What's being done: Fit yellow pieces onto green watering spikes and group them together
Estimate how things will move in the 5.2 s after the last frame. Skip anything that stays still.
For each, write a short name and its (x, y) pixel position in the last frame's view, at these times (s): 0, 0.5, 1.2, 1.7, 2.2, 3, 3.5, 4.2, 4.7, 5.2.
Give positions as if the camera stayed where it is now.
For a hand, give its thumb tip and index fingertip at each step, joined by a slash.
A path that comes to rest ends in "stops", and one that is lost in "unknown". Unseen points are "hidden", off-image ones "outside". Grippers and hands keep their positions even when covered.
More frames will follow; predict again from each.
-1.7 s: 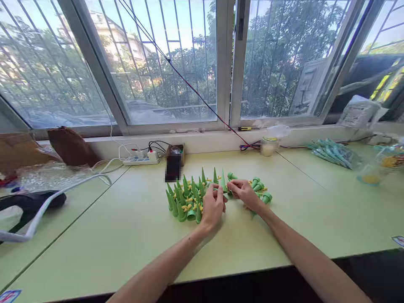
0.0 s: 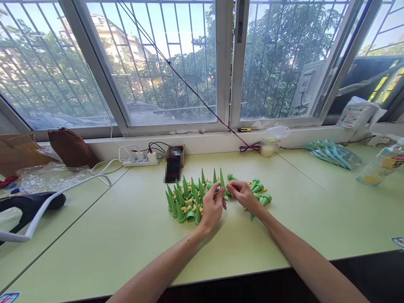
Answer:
green watering spike: (222, 181) (225, 185) (234, 193) (223, 184) (224, 185) (226, 196) (222, 196) (224, 201) stops
left hand: (225, 187)/(224, 185) (225, 190)/(228, 185) (224, 195)/(234, 187) (231, 189)/(230, 194) (230, 188)/(229, 195) (231, 195)/(232, 190) (229, 201)/(230, 205) (247, 224)/(245, 235) (246, 223)/(243, 234) (244, 215)/(242, 226)
right hand: (226, 185)/(232, 194) (227, 183)/(236, 193) (228, 184)/(238, 194) (229, 181)/(237, 192) (229, 186)/(236, 195) (246, 173)/(245, 183) (242, 176)/(244, 184) (241, 186)/(239, 189) (242, 185)/(240, 188) (238, 179)/(236, 182)

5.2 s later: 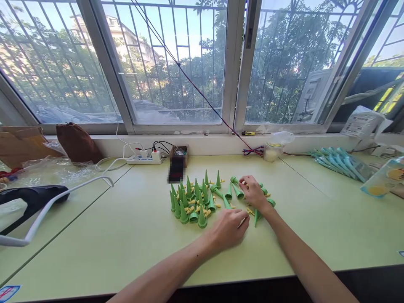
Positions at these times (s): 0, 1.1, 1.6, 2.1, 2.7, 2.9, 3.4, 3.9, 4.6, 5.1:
green watering spike: (227, 203) (229, 204) (228, 204) (229, 206) (232, 209) (232, 210) (229, 205) (227, 203) stops
small yellow valve piece: (242, 183) (231, 190) (230, 190) (232, 186) (230, 186) (231, 188) (230, 191) stops
left hand: (247, 219)/(245, 230) (232, 201)/(235, 195) (229, 198)/(232, 196) (231, 203)/(233, 207) (234, 207)/(237, 207) (233, 209)/(237, 209) (230, 204)/(235, 198) (228, 200)/(231, 193) stops
right hand: (241, 182)/(239, 185) (231, 187)/(231, 194) (231, 187)/(232, 196) (231, 186)/(230, 191) (232, 187)/(228, 187) (232, 187)/(229, 188) (231, 189)/(230, 194) (230, 193)/(229, 197) stops

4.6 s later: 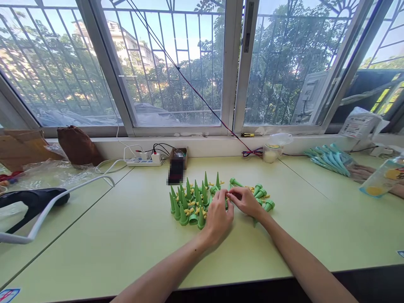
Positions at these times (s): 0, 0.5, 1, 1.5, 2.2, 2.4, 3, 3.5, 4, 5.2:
right hand: (227, 194)/(227, 200) (227, 194)/(228, 200) (231, 190)/(231, 196) (231, 191)/(231, 197) (227, 193)/(231, 202) (226, 193)/(234, 202) stops

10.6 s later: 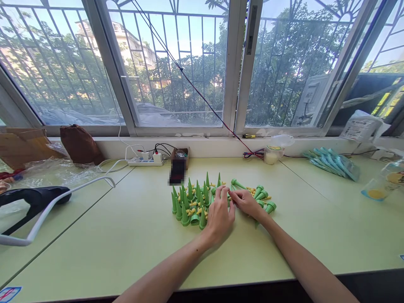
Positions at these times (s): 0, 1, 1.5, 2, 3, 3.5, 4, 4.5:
green watering spike: (229, 200) (230, 204) (230, 205) (229, 203) (228, 198) (225, 190) (225, 194) (227, 198)
left hand: (230, 201)/(231, 191) (230, 203)/(233, 193) (230, 204)/(233, 195) (233, 208)/(237, 202) (229, 201)/(230, 186) (229, 200)/(231, 188) (229, 201)/(231, 192) (229, 200)/(231, 192)

